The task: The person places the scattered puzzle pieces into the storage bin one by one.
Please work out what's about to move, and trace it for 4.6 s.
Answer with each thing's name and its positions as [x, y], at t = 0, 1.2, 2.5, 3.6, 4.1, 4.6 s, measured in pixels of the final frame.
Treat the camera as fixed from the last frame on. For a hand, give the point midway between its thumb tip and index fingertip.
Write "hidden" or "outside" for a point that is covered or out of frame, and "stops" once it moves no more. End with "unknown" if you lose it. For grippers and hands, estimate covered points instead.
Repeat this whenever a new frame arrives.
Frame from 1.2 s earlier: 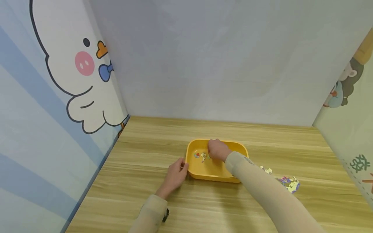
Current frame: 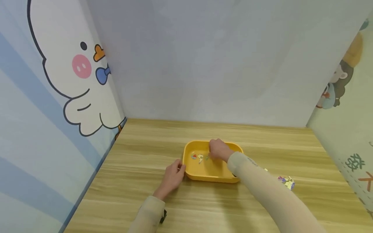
right hand: [207, 151] [223, 144] [247, 157] [252, 166] [250, 165] [250, 164]

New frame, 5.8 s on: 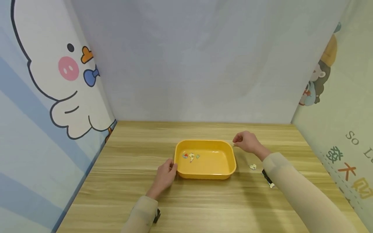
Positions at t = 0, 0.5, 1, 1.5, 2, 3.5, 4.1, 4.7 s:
tiny cream puzzle piece: [233, 145] [221, 143] [214, 144] [210, 147] [207, 149] [203, 154] stops
right hand: [229, 142] [218, 141] [210, 142] [207, 144] [204, 146] [200, 150] stops

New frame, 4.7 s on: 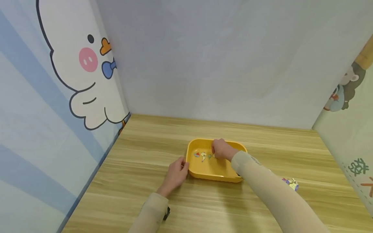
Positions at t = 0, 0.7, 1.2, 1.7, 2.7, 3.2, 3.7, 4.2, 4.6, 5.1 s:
right hand: [212, 152] [211, 153] [212, 152] [212, 150] [235, 143] [247, 148] [261, 160] [262, 166] stops

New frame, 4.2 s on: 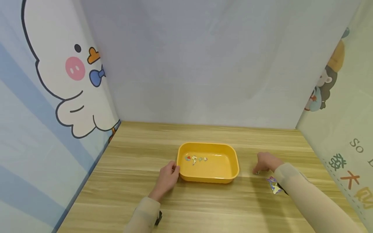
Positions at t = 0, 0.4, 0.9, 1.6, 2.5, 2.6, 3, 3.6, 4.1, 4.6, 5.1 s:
pale yellow figure puzzle piece: [256, 172] [256, 173] [256, 172] [254, 170] [254, 165] [254, 165] [253, 159] [249, 151] [246, 148] [234, 144] [220, 150]
right hand: [249, 166] [250, 166] [250, 167] [250, 166] [248, 160] [248, 160] [247, 155] [242, 148] [241, 145] [230, 141] [217, 147]

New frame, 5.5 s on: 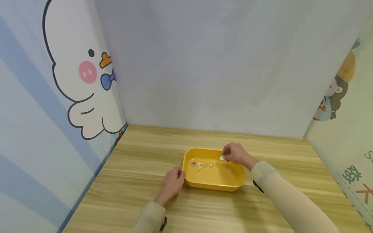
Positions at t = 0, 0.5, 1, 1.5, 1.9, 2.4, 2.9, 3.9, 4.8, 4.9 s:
pale yellow figure puzzle piece: [223, 158] [221, 161] [219, 162] [217, 164] stops
right hand: [219, 154] [218, 156] [215, 158] [214, 160] [214, 160] [213, 162] [212, 163] [213, 160] [230, 152] [234, 150]

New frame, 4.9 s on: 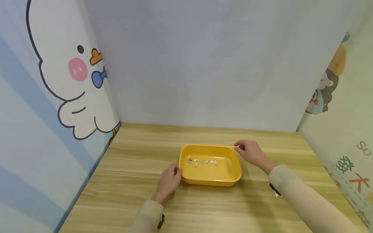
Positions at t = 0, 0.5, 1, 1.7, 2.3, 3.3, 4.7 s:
right hand: [229, 146] [252, 160] [265, 173] [268, 177] [270, 179] [269, 178] [266, 178]

